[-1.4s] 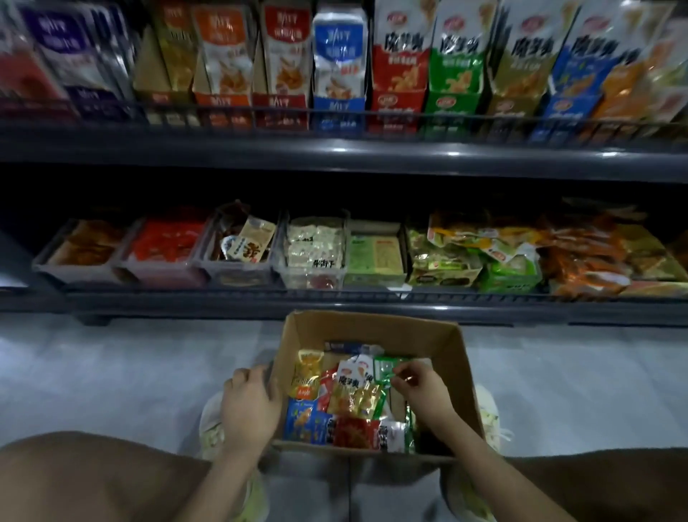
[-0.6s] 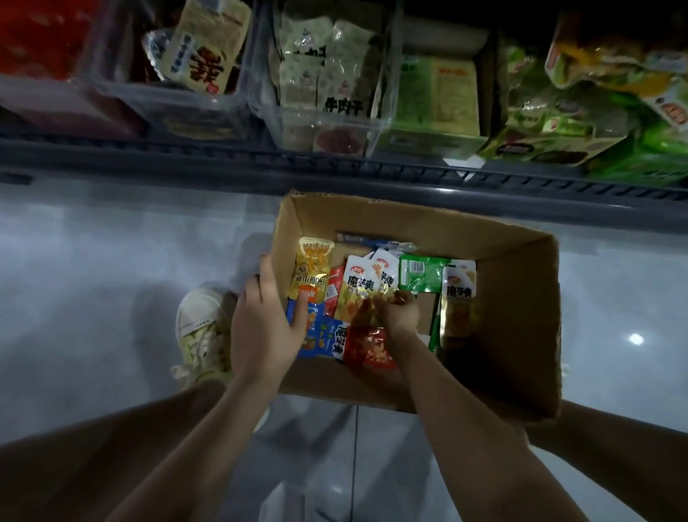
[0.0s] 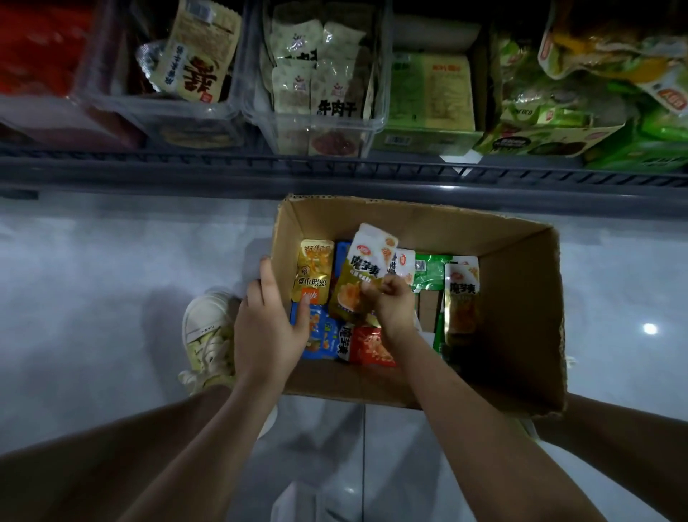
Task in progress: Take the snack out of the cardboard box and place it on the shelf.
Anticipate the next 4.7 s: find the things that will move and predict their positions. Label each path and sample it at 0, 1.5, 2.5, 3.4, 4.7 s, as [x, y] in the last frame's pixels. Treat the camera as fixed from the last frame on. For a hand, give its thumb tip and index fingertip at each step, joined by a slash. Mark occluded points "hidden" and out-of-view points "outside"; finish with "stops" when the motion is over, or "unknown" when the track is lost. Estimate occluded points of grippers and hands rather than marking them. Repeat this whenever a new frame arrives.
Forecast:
gold and white snack packet: [363, 272] [310, 276] [359, 277] hidden hidden
gold and white snack packet: [400, 271] [372, 300] [516, 281] hidden hidden
left hand: [309, 295]/[266, 260] [305, 264]/[295, 251] [354, 266]/[364, 239] unknown
right hand: [363, 288]/[371, 287] [380, 297]/[389, 300] [534, 330]/[539, 291] unknown

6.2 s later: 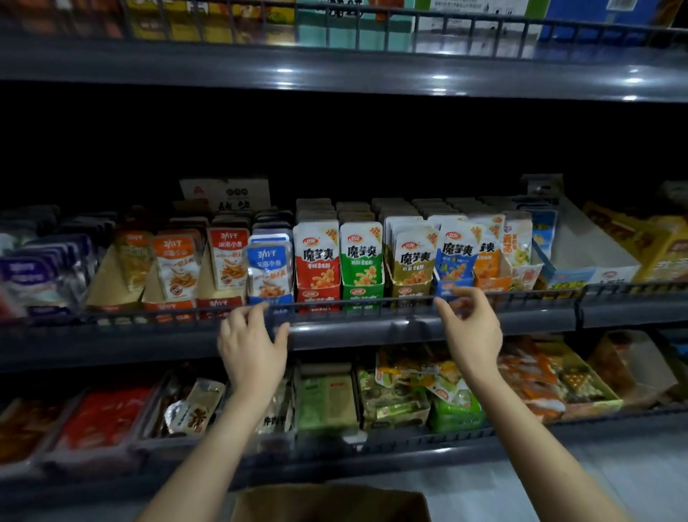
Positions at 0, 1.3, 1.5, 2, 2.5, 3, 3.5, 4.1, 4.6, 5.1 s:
left hand: [283, 328]/[261, 310] outside outside outside outside outside outside outside outside outside
right hand: [437, 295]/[449, 290] outside outside outside outside outside outside outside outside outside

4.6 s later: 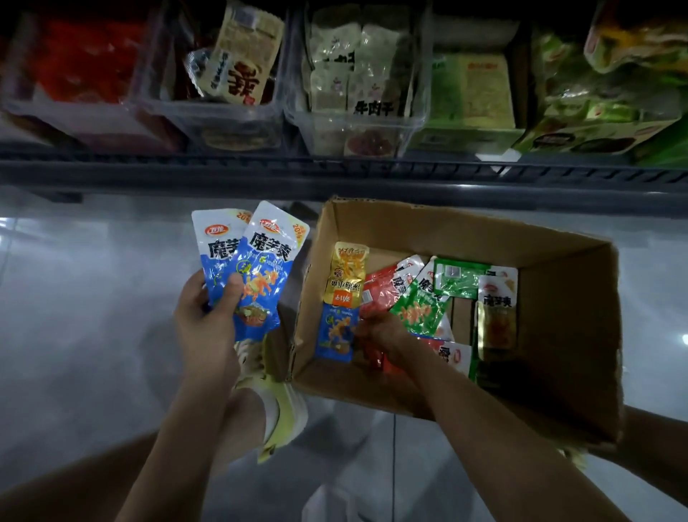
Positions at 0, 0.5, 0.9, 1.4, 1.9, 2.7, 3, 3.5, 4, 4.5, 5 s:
blue and white snack packet: [221, 262] [210, 241] [291, 254] [564, 420] hidden hidden hidden hidden hidden hidden hidden
blue and white snack packet: [264, 269] [259, 254] [350, 284] hidden hidden hidden hidden hidden hidden hidden hidden
blue and white snack packet: [338, 333] [363, 300] [439, 305] hidden hidden hidden hidden hidden hidden hidden hidden
left hand: [237, 274]/[229, 268] [231, 261]/[226, 254] [305, 282]/[304, 269] unknown
right hand: [353, 334]/[352, 326] [371, 310]/[368, 302] [436, 292]/[431, 271] outside unknown

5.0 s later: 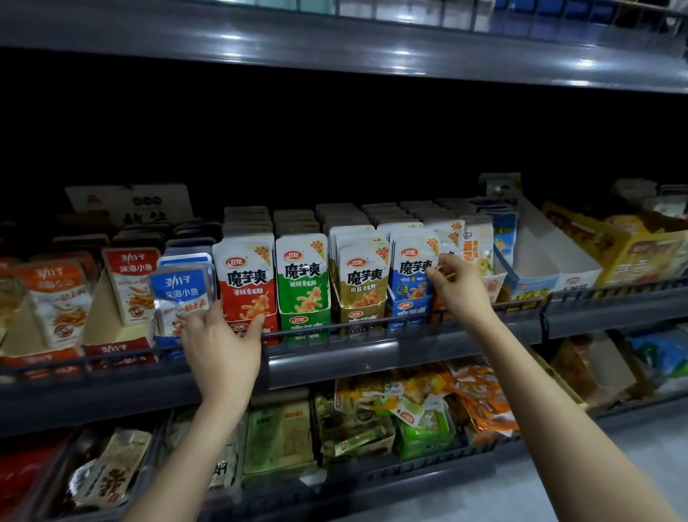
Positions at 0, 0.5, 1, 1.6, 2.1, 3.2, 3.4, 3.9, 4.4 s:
left hand: [260, 314]/[224, 308] [223, 390]/[196, 373] outside outside outside outside outside outside outside
right hand: [425, 266]/[429, 266] [431, 364]/[434, 363] outside outside outside outside outside outside outside

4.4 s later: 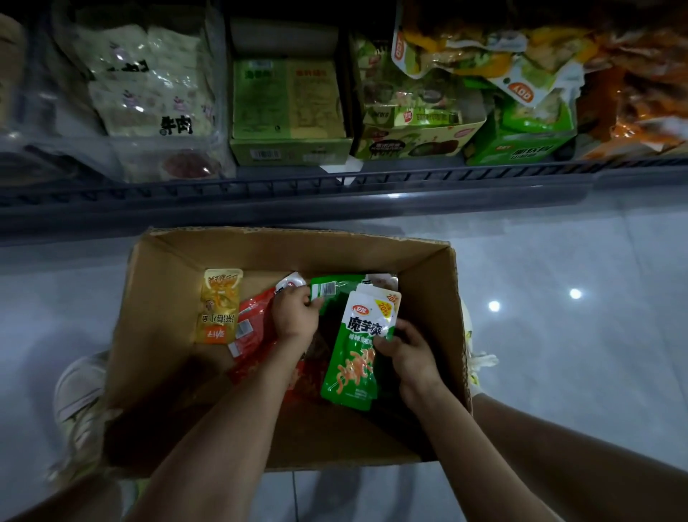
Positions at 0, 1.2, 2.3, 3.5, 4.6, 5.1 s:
pair of green and white snack packets: [361, 347] [377, 424] hidden hidden hidden hidden
right hand: [372, 341]/[377, 324] [414, 312]/[388, 345] unknown

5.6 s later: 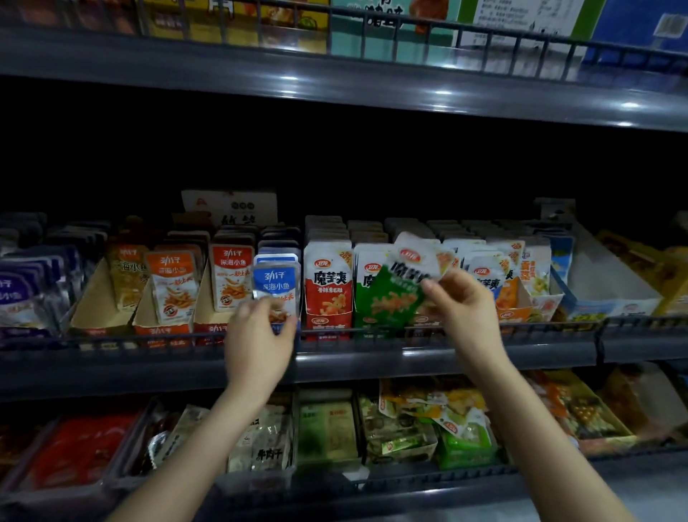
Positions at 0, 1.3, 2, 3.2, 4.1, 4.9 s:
green and white snack packet: [402, 283] [381, 291] hidden hidden hidden hidden
left hand: [295, 314]/[283, 304] [258, 393]/[234, 371] outside outside outside outside
right hand: [423, 282]/[422, 289] [426, 383]/[428, 389] outside outside outside outside

